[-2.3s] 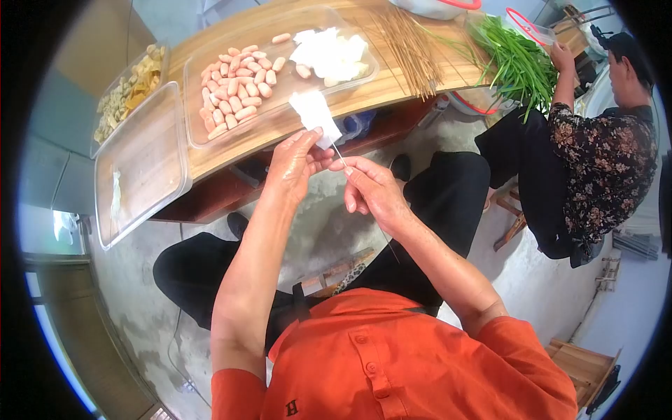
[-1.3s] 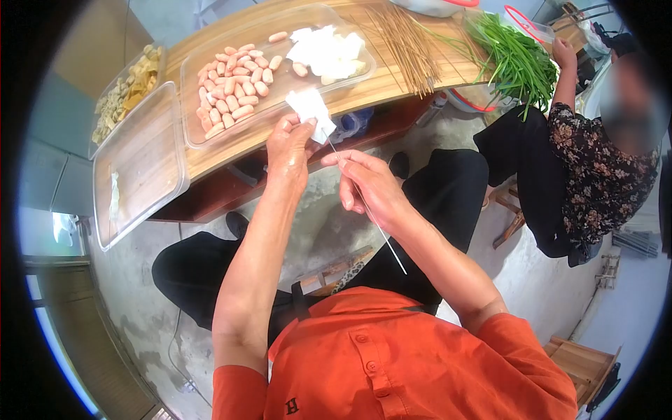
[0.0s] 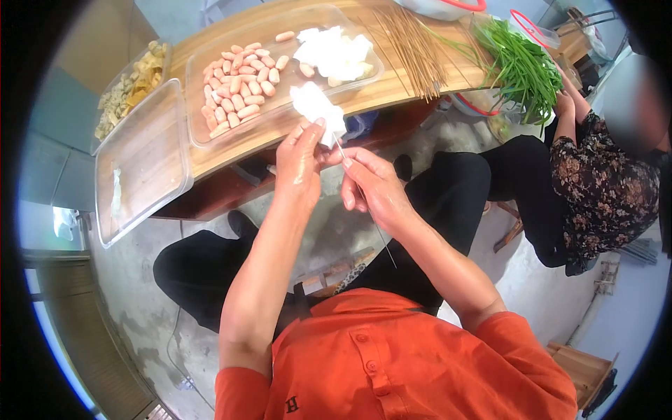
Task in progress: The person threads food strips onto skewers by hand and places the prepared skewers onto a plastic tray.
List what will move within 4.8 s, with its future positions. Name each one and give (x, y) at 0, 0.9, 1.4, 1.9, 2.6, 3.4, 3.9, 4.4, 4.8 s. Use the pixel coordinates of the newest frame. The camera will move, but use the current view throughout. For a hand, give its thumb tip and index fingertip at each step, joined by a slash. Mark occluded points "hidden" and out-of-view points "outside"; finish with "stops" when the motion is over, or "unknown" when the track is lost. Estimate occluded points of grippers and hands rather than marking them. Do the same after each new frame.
white food strip: (319, 111) (320, 119) (320, 118) (318, 121) (320, 119) (321, 131) (319, 129) (318, 129) (318, 136)
thin skewer: (358, 187) (368, 189) (355, 186) (349, 179) (346, 169) (356, 194) (354, 190) (352, 184) (353, 190)
left hand: (318, 120)/(323, 121) (306, 111)/(307, 106) (311, 120)/(313, 114) (306, 116)/(308, 112) (306, 114)/(312, 114) (309, 125)/(309, 119) (309, 128)/(307, 122) (293, 112)/(305, 110) (295, 116)/(300, 115)
right hand: (346, 159)/(330, 164) (356, 166)/(339, 169) (345, 163)/(330, 166) (343, 167)/(330, 167) (342, 158)/(328, 161) (350, 179)/(336, 182) (346, 170)/(332, 176) (345, 165)/(330, 169) (344, 174)/(331, 175)

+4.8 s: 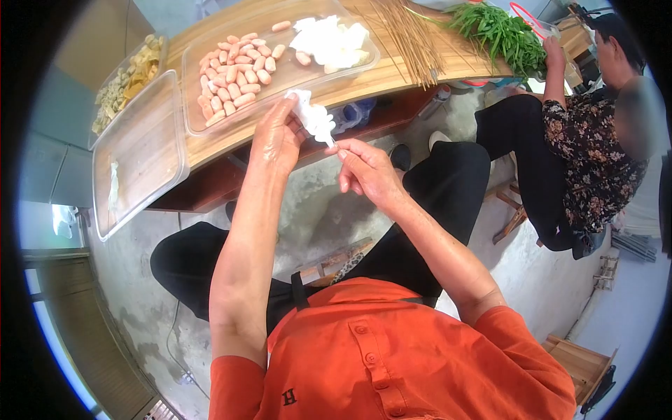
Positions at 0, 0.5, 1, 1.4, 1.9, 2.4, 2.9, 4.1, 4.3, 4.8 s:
white food strip: (314, 117) (315, 111) (278, 83) (246, 61) (243, 61) (248, 67) (273, 88) (269, 133) (270, 120) (269, 79)
thin skewer: (350, 168) (345, 161) (310, 124) (294, 120) (290, 130) (295, 140) (301, 139) (302, 173) (304, 166) (274, 132)
left hand: (291, 97)/(296, 97) (296, 93)/(301, 93) (263, 71)/(262, 68) (238, 85)/(230, 74) (250, 88)/(243, 82) (252, 100)/(266, 110) (294, 145)/(294, 134) (210, 101)/(221, 94) (213, 122)/(222, 116) (294, 200)/(298, 192)
right hand: (341, 152)/(328, 154) (338, 141)/(324, 144) (312, 125)/(300, 128) (302, 139)/(287, 141) (300, 157)/(288, 153) (311, 179)/(296, 168) (305, 153)/(294, 156) (311, 192)/(304, 188) (307, 183)/(296, 184) (271, 156)/(263, 153)

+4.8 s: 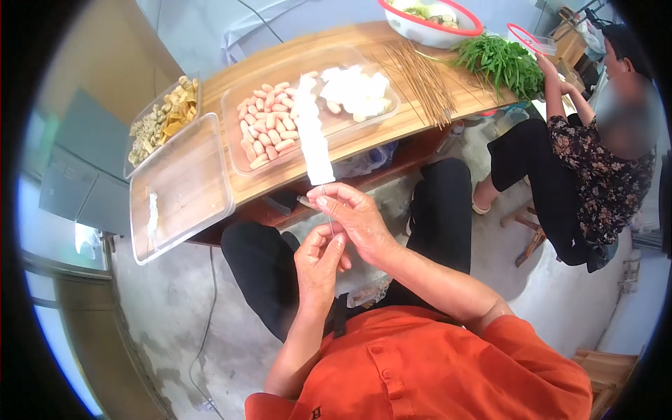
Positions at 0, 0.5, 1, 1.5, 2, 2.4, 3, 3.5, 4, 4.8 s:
white food strip: (312, 131) (289, 140) (187, 165) (125, 207) (146, 216) stops
thin skewer: (320, 178) (301, 184) (200, 212) (132, 243) (144, 241) stops
left hand: (340, 235)/(343, 229) (320, 244)/(320, 234) (217, 258)/(218, 251) (136, 278)/(136, 275) (140, 267)/(139, 267) (147, 266)/(146, 266) (144, 260)/(144, 262) (158, 272)/(146, 266) (301, 222)/(294, 210) (384, 230)/(380, 219)
right hand: (322, 199)/(313, 197) (304, 215)/(295, 211) (321, 215)/(310, 223) (346, 211)/(336, 219) (347, 215)/(337, 224) (348, 218)/(339, 226) (350, 219)/(341, 227) (374, 211)/(364, 216) (369, 220)/(362, 225) (374, 223)/(369, 222)

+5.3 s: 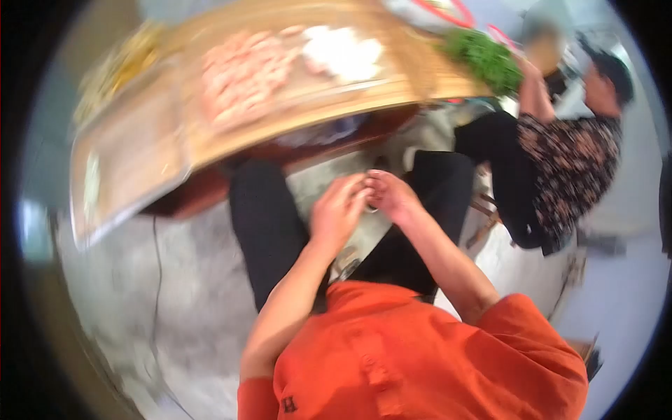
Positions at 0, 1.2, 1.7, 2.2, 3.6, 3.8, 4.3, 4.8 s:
left hand: (363, 193)/(363, 177) (338, 195)/(341, 182) (337, 196)/(340, 184) (342, 197)/(345, 185) (343, 200)/(346, 188) stops
right hand: (380, 172)/(372, 173) (439, 101)/(440, 104) (426, 69)/(428, 69) (414, 74)/(418, 69) (410, 94)/(414, 69) (417, 89)/(420, 69) (381, 88)/(381, 70) (428, 78)/(427, 76)

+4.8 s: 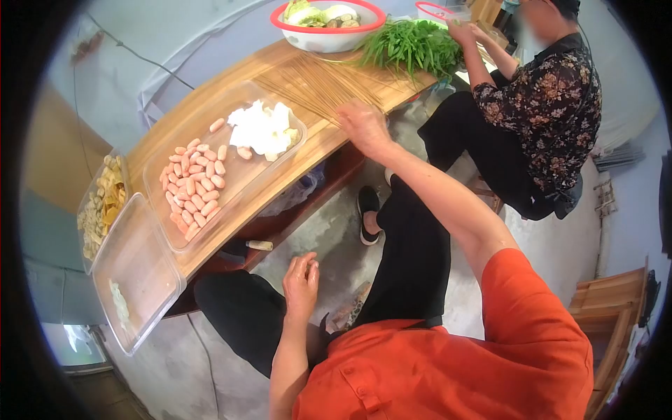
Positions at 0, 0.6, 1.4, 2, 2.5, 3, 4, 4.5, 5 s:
pile of thin skewers: (318, 89) (321, 93) (323, 95) (322, 95) (332, 96) stops
thin skewer: hidden hidden hidden hidden (317, 110) (319, 112) (322, 117) (332, 217) (281, 251)
right hand: (342, 116)/(341, 114) (366, 126)/(369, 123) (356, 143)/(344, 127) (354, 144)/(344, 132) (350, 149)/(344, 136) (357, 147)/(349, 128) (343, 143)/(345, 151) (355, 242)/(354, 244) (340, 277)/(339, 275)

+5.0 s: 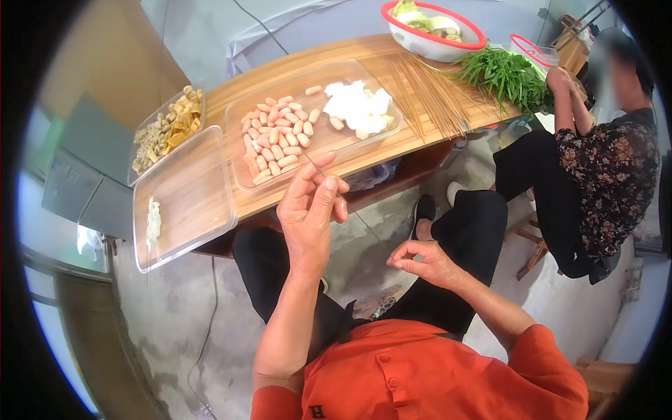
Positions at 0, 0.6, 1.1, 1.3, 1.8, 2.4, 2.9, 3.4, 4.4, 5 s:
thin skewer: (359, 217) (376, 165) (427, 158) (426, 158) (421, 160) (420, 176) (393, 202) (384, 207) (368, 226) (369, 225)
white food strip: hidden hidden hidden (373, 87) (359, 82) (355, 138) (346, 173) (324, 173) (304, 195) (306, 180)
left hand: (332, 178)/(327, 154) (329, 128)/(331, 119) (384, 95)/(378, 91) (382, 96)/(378, 92) (355, 72)/(358, 76) (341, 131)/(342, 126) (332, 176)/(330, 167) (304, 177)/(296, 162) (300, 201)/(295, 187) (295, 169)/(297, 159)
right hand: (397, 264)/(396, 262) (410, 193)/(404, 190) (427, 177)/(420, 173) (427, 175)/(421, 173) (422, 179)/(416, 177) (400, 163)/(401, 155) (363, 182)/(369, 169) (379, 198)/(363, 204) (374, 236)/(358, 235) (374, 236)/(360, 237)

